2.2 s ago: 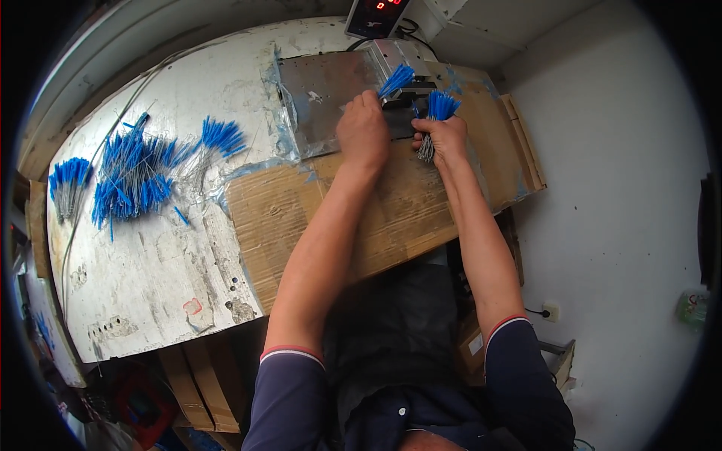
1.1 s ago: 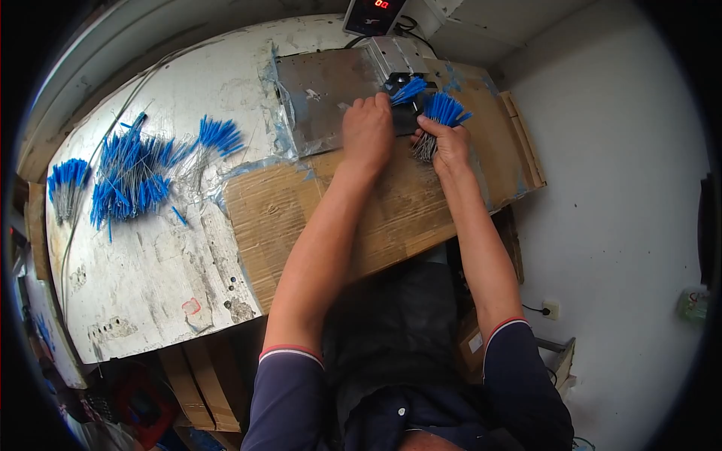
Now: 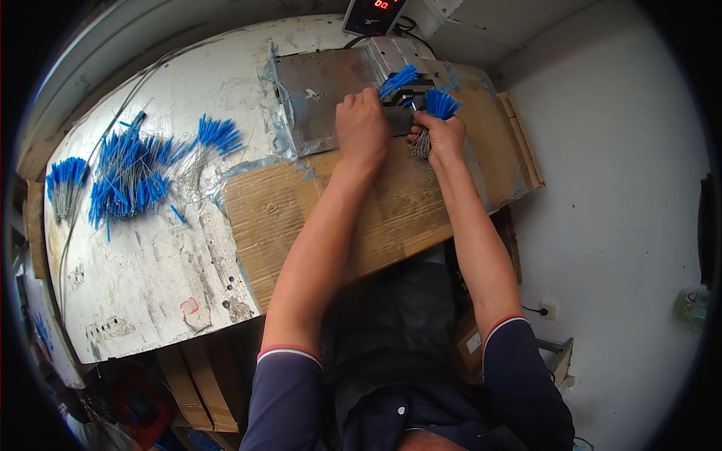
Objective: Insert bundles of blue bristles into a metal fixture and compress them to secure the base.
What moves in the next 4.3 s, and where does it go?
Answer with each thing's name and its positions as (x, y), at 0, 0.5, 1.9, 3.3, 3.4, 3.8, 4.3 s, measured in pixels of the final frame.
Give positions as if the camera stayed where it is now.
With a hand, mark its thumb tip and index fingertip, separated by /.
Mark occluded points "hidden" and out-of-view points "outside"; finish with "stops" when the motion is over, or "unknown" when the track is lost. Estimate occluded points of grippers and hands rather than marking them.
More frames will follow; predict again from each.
bundle of blue-tipped wire brushes: (393, 85) (402, 94) (397, 84) (370, 70) (369, 70) (372, 72) (398, 87)
left hand: (379, 100)/(375, 99) (382, 110)/(383, 107) (391, 98)/(384, 98) (369, 89)/(366, 90) (368, 89)/(365, 89) (371, 90)/(366, 89) (379, 110)/(381, 103)

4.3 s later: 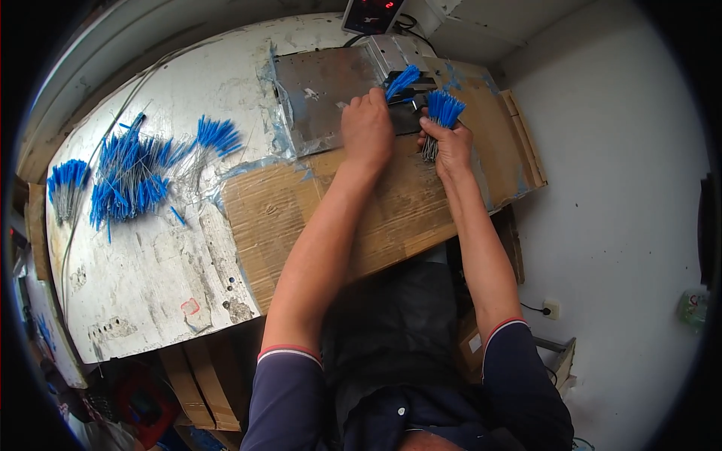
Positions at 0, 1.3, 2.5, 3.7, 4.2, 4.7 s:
bundle of blue-tipped wire brushes: (398, 86) (398, 78) (398, 77) (346, 66) (350, 68) (367, 69)
bundle of blue-tipped wire brushes: (440, 121) (426, 132) (432, 131) (433, 123) (432, 119) (431, 117)
left hand: (379, 108)/(381, 102) (395, 97)/(398, 99) (398, 97)/(403, 100) (359, 86)/(361, 92) (361, 89)/(362, 87) (369, 90)/(365, 90)
right hand: (423, 118)/(426, 114) (409, 138)/(415, 131) (418, 135)/(419, 129) (418, 122)/(423, 124) (417, 116)/(422, 119) (416, 114)/(420, 117)

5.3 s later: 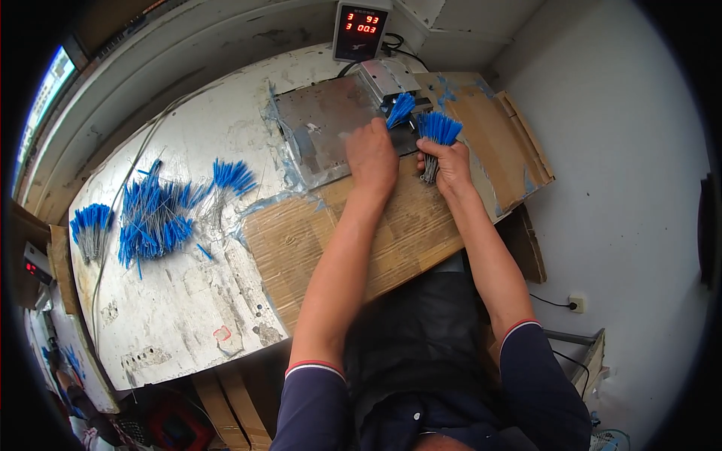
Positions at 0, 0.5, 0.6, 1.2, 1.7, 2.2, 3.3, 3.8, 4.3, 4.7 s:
bundle of blue-tipped wire brushes: (398, 113) (393, 114) (382, 107) (389, 108) (395, 114) (383, 108) (396, 112) (390, 111) (386, 105) (395, 111)

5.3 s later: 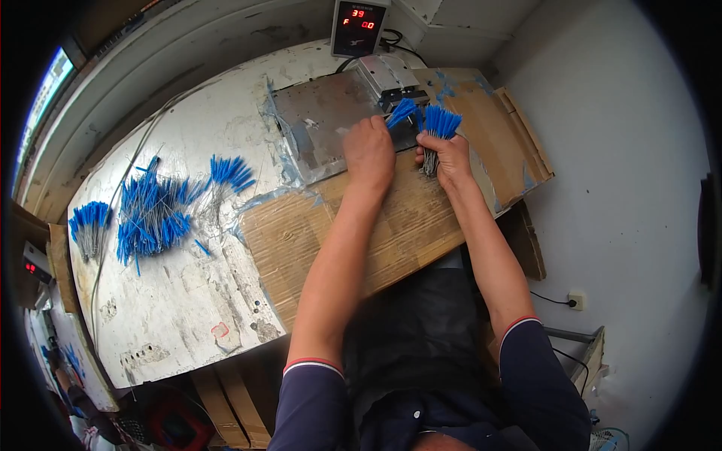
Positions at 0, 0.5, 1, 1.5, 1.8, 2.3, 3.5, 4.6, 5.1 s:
bundle of blue-tipped wire brushes: (398, 115) (380, 98) (379, 97) (393, 104) (395, 109) (384, 100) (395, 108) (394, 102) (381, 96)
left hand: (378, 133)/(379, 127) (370, 124)/(368, 119) (370, 121)/(367, 115) (378, 127)/(375, 121) (377, 131)/(378, 124) (370, 129)/(370, 123) (377, 130)/(377, 123) (386, 122)/(381, 120) (379, 118)/(373, 116)

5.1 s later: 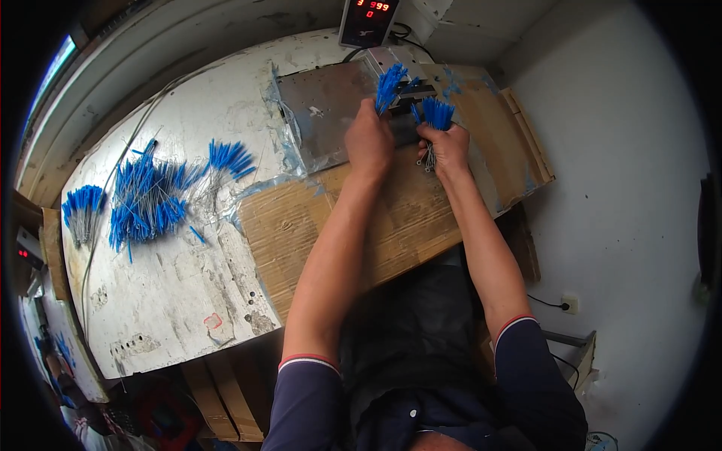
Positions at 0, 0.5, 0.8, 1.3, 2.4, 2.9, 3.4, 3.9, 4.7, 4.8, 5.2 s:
bundle of blue-tipped wire brushes: (388, 88) (380, 87) (393, 94) (406, 107) (394, 95) (400, 98) (390, 94) (392, 91) (405, 110) (405, 108) (386, 93)
left hand: (385, 110)/(378, 108) (376, 112)/(372, 104) (379, 115)/(376, 107) (386, 126)/(386, 118) (376, 117)/(376, 109) (381, 121)/(381, 115) (376, 120)/(376, 114) (373, 115)/(375, 106) (383, 123)/(383, 116) (384, 124)/(383, 117) (370, 117)/(370, 109)

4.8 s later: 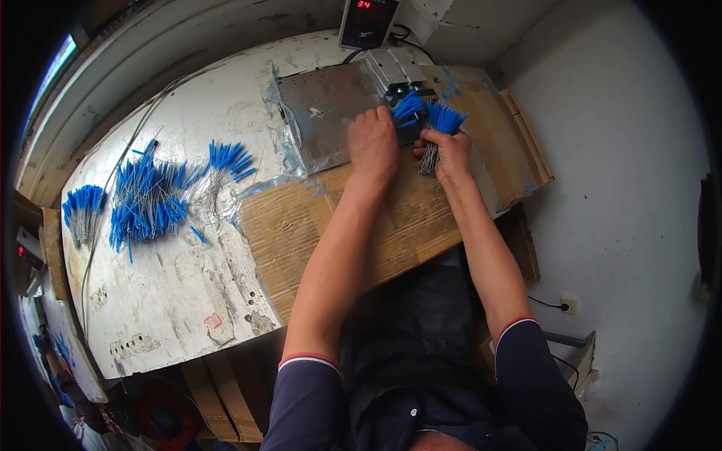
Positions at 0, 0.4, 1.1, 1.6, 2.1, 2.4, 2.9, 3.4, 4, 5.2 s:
bundle of blue-tipped wire brushes: (405, 109) (386, 95) (404, 104) (408, 109) (406, 100) (385, 96) (333, 94) (391, 110) (399, 115) (382, 107)
bundle of blue-tipped wire brushes: (440, 132) (435, 127) (434, 128) (428, 130) (428, 133) (428, 135) (434, 143) (425, 131) (424, 129) (432, 128)
left hand: (384, 125)/(384, 119) (370, 118)/(370, 111) (385, 123)/(384, 114) (392, 125)/(387, 117) (400, 121)/(393, 116) (395, 116)/(394, 114) (360, 104)/(362, 104) (398, 128)/(401, 131) (404, 133)/(402, 140) (393, 126)/(396, 124)
right hand: (424, 130)/(427, 127) (420, 127)/(424, 127) (420, 120)/(424, 114) (408, 124)/(412, 119) (412, 128)/(413, 122) (410, 129)/(409, 126) (421, 131)/(419, 135) (412, 125)/(411, 128) (413, 126)/(409, 128) (423, 121)/(417, 123)

